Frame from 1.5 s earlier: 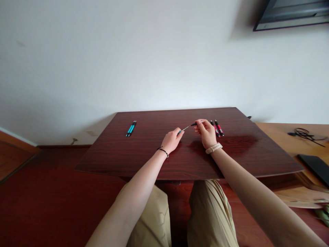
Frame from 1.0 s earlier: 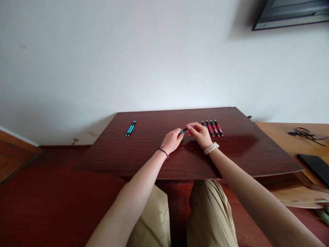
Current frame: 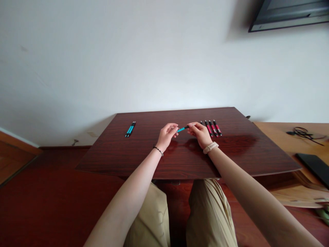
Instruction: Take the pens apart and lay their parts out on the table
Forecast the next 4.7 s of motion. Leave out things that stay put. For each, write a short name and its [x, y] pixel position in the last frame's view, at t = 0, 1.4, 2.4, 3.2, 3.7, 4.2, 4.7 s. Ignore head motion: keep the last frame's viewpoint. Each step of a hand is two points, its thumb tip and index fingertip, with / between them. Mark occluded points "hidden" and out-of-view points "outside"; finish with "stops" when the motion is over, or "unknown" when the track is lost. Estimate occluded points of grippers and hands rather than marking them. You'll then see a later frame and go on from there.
left hand: [178, 129]/[177, 127] [167, 122]/[164, 131] stops

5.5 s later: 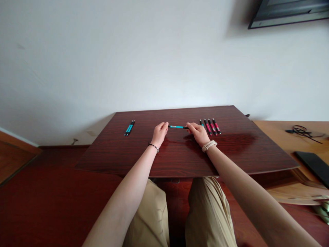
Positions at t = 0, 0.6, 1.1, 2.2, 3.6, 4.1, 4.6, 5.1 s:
left hand: [169, 122]/[166, 131] [166, 122]/[167, 125] stops
right hand: [188, 124]/[189, 133] [186, 126]/[187, 125] [187, 126]/[187, 124] [190, 124]/[190, 121] stops

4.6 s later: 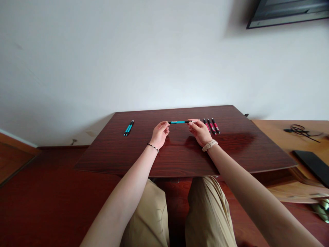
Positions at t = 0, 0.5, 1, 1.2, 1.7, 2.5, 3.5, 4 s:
teal and black pen: [179, 122] [179, 122] [179, 122] [180, 122] [182, 123] [189, 121] [183, 121] [182, 124]
left hand: [169, 124]/[166, 123] [168, 123]/[166, 123] [168, 123]/[166, 123] [169, 124]/[166, 123] [170, 125]/[168, 125] [184, 135]/[181, 131] [183, 133]/[180, 130] [185, 131]/[182, 133]
right hand: [189, 124]/[189, 121] [190, 123]/[190, 121] [191, 122]/[191, 123] [191, 121]/[193, 127] [192, 120]/[193, 127] [187, 124]/[185, 122] [182, 133]/[182, 123] [182, 139]/[178, 127]

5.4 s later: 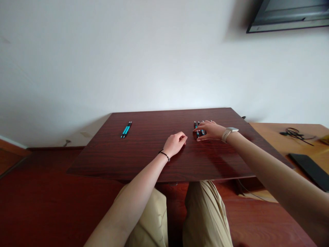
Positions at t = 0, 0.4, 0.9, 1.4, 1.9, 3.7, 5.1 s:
left hand: [187, 138]/[186, 142] [187, 137]/[186, 142] [187, 138]/[186, 142] [187, 138]/[186, 142] [187, 138]/[186, 142] [179, 138]/[179, 141] [125, 136]/[124, 137]

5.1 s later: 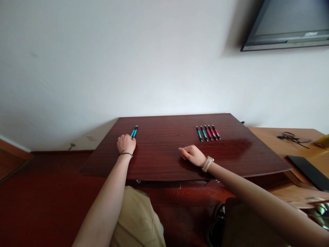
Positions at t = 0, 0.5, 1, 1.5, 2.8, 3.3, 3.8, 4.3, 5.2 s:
teal and black pen: [135, 132] [152, 131] [179, 136] [178, 136] [176, 138] [176, 138] [177, 137] stops
left hand: [134, 138]/[132, 140] [144, 135]/[144, 137] [169, 137]/[168, 137] [167, 136]/[166, 135] [166, 135]/[164, 141] [167, 135]/[165, 141] [165, 132]/[159, 141] [161, 131]/[159, 132] [153, 134]/[155, 132]
right hand: [179, 150]/[187, 160] [186, 140]/[186, 147] [189, 136]/[189, 132] [189, 135]/[189, 140] [187, 139]/[188, 139] stops

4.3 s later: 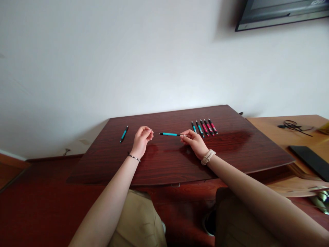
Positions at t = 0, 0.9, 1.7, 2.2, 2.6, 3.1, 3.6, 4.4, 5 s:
small pen end cap: [153, 132] hidden [150, 133] [147, 133] [145, 133] hidden hidden hidden [145, 133]
left hand: [151, 131]/[149, 132] [145, 134]/[147, 132] [148, 134]/[150, 134] [145, 133]/[147, 133] [144, 134]/[147, 133] [146, 131]/[147, 127] [161, 135]/[161, 131] [161, 132]/[161, 136] [164, 135]/[164, 134]

